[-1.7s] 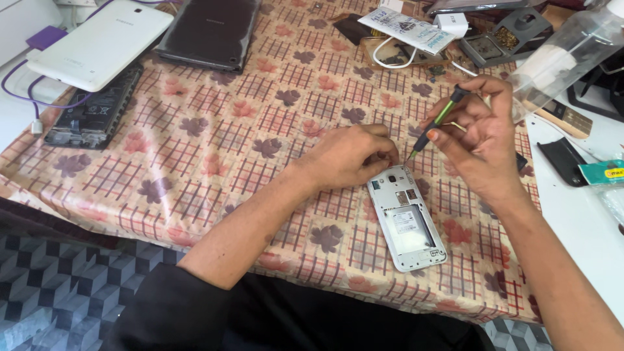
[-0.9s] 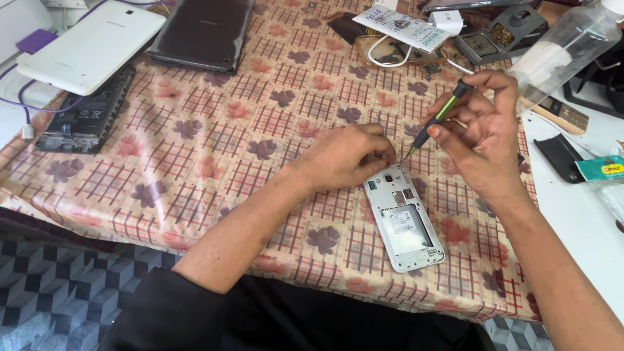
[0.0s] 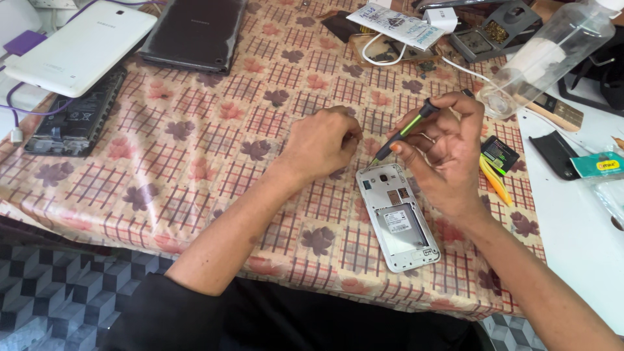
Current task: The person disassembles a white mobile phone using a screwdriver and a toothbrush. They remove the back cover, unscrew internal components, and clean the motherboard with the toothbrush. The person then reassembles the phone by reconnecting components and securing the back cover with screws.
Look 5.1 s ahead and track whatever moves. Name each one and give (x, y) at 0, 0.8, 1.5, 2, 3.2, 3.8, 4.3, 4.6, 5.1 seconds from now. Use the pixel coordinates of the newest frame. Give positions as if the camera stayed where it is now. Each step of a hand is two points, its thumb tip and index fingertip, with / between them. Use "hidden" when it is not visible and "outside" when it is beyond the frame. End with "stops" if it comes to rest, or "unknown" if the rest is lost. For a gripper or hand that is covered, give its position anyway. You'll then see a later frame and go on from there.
mobile phone body with motherboard: (397, 217) (397, 217) (397, 217) (397, 217) (399, 219) (399, 218) (401, 218) (398, 218) (363, 200)
white phone back housing: (397, 217) (397, 217) (397, 217) (397, 217) (399, 219) (399, 218) (401, 218) (398, 218) (363, 200)
green and black screwdriver: (404, 132) (386, 129) (393, 132) (403, 130) (402, 127) (404, 125) (430, 117) (418, 183) (423, 157)
left hand: (351, 144)/(355, 141) (345, 139)/(356, 138) (345, 151)/(364, 147) (347, 165)/(366, 158) (354, 172)/(363, 166) (358, 173)/(361, 170) (358, 175)/(355, 172) (357, 169)/(349, 172) (334, 139)/(329, 131)
right hand: (397, 145)/(436, 105) (379, 151)/(409, 96) (393, 141)/(415, 102) (400, 138)/(431, 101) (392, 148)/(427, 98) (396, 138)/(433, 100) (429, 128)/(456, 74) (389, 211)/(379, 141) (401, 167)/(404, 126)

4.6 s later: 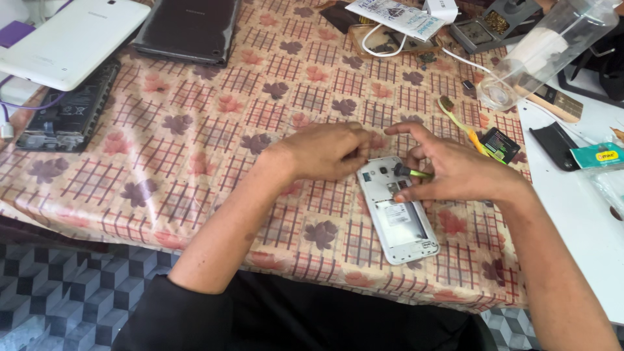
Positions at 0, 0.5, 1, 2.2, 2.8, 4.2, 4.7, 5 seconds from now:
mobile phone body with motherboard: (398, 210) (362, 192) (367, 191) (367, 191) (374, 195) (407, 191) (394, 199) (390, 189)
white phone back housing: (398, 210) (362, 192) (367, 191) (367, 191) (374, 195) (407, 191) (394, 199) (390, 189)
green and black screwdriver: (417, 174) (423, 147) (434, 141) (450, 158) stops
yellow and orange toothbrush: (470, 134) (470, 134) hidden (474, 134) (431, 108) stops
left hand: (355, 161)/(347, 164) (332, 131)/(327, 122) (324, 152)/(333, 135) (355, 181)/(355, 144) (382, 172)/(380, 142) (338, 128)/(337, 119) (379, 189)/(370, 149) (382, 202)/(384, 147)
right hand: (388, 202)/(378, 131) (400, 158)/(403, 117) (399, 154)/(402, 104) (480, 160)/(485, 141) (384, 197)/(389, 154) (409, 193)/(386, 139) (401, 199)/(390, 121) (393, 195)/(381, 125)

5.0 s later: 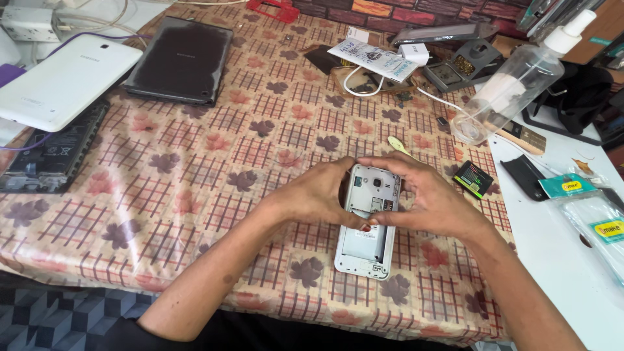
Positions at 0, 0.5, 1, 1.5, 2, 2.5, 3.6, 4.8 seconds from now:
mobile phone body with motherboard: (368, 222) (371, 223) (369, 223) (367, 225) (388, 183) (371, 173) (357, 196) (355, 214)
white phone back housing: (368, 222) (371, 223) (369, 223) (367, 225) (390, 183) (381, 173) (439, 146) (472, 168)
left hand: (361, 234)/(362, 181) (368, 233)/(369, 185) (367, 233)/(368, 181) (362, 235)/(360, 185) (391, 220)/(383, 140) (387, 217)/(356, 107) (364, 192)/(362, 142) (357, 215)/(356, 175)
right hand: (371, 228)/(357, 162) (375, 229)/(367, 163) (378, 225)/(386, 165) (374, 230)/(367, 170) (396, 187)/(387, 116) (387, 178)/(374, 174) (457, 138)/(457, 136) (360, 295)/(359, 285)

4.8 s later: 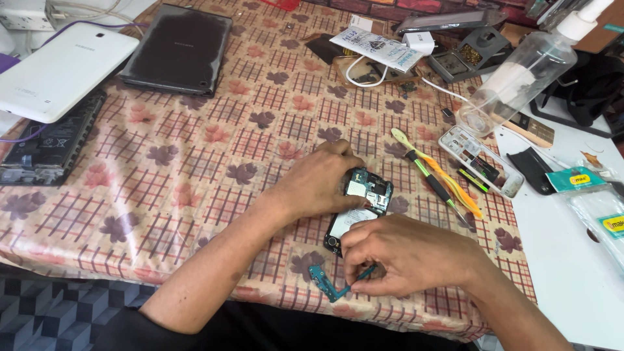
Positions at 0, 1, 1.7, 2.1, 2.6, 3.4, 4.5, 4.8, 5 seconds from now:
mobile phone body with motherboard: (358, 209) (355, 215) (355, 216) (356, 216) (356, 220) (355, 230) (354, 231) (361, 230) (360, 228)
white phone back housing: (481, 161) (481, 161) (481, 161) (470, 153) (466, 158) (437, 146) stops
yellow and orange toothbrush: (437, 171) (437, 171) (437, 171) (437, 171) (437, 171) (424, 182) (407, 186) (410, 196) (408, 188)
blue L-shaped circuit board: (336, 290) hidden hidden (435, 220) stops
left hand: (360, 210)/(359, 168) (357, 210)/(359, 172) (362, 204)/(349, 166) (361, 205)/(349, 165) (360, 207)/(347, 165) (363, 220)/(356, 171) (338, 232)/(355, 180) (344, 228)/(357, 180) (345, 227)/(355, 178)
right hand: (363, 291)/(361, 281) (407, 335)/(402, 316) (441, 269)/(429, 253) (465, 177)/(472, 142) (466, 164)/(467, 137) (415, 189)/(429, 177) (422, 199)/(395, 183) (422, 202)/(405, 191) (422, 197)/(408, 186)

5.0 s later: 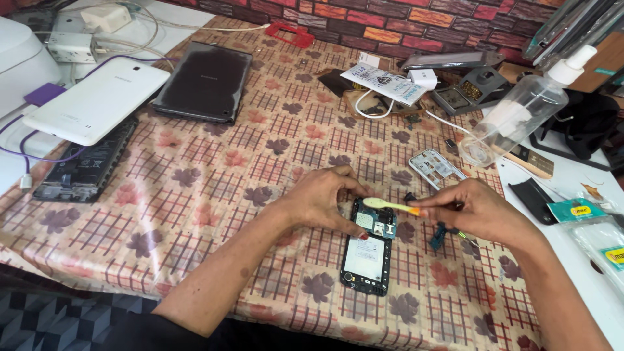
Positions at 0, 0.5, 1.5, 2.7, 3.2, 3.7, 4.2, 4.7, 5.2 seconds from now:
yellow and orange toothbrush: (414, 212) (410, 217) (407, 216) (401, 207) (403, 210) (414, 223) (410, 213) (429, 216) (405, 211)
left hand: (355, 246)/(364, 201) (354, 245)/(365, 200) (354, 247)/(368, 202) (359, 229)/(375, 207) (355, 234)/(368, 214) (353, 247)/(373, 209) (353, 249)/(373, 210) (364, 218)/(378, 191) (350, 248)/(369, 205)
right hand: (427, 220)/(414, 210) (423, 220)/(408, 209) (422, 221)/(406, 210) (421, 216)/(403, 204) (422, 218)/(407, 208) (425, 228)/(408, 213) (425, 225)/(408, 214) (445, 223)/(429, 213) (414, 220)/(405, 214)

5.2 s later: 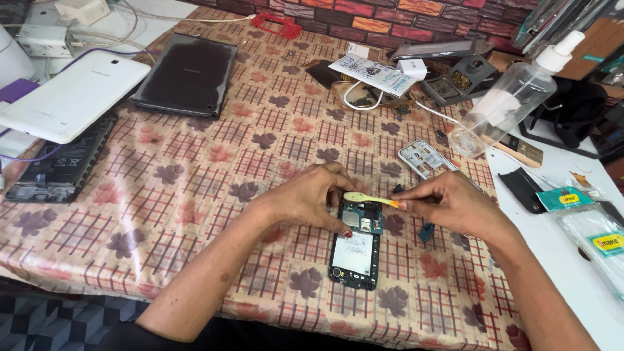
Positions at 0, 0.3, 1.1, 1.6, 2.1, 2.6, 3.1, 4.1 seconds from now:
yellow and orange toothbrush: (394, 203) (390, 210) (389, 208) (399, 203) (405, 207) (400, 218) stops
right hand: (403, 212)/(394, 206) (402, 213)/(391, 207) (403, 213)/(391, 205) (408, 213)/(395, 200) (431, 218)/(405, 199) (421, 231)/(402, 214) (422, 232)/(403, 218) (424, 231)/(408, 213)

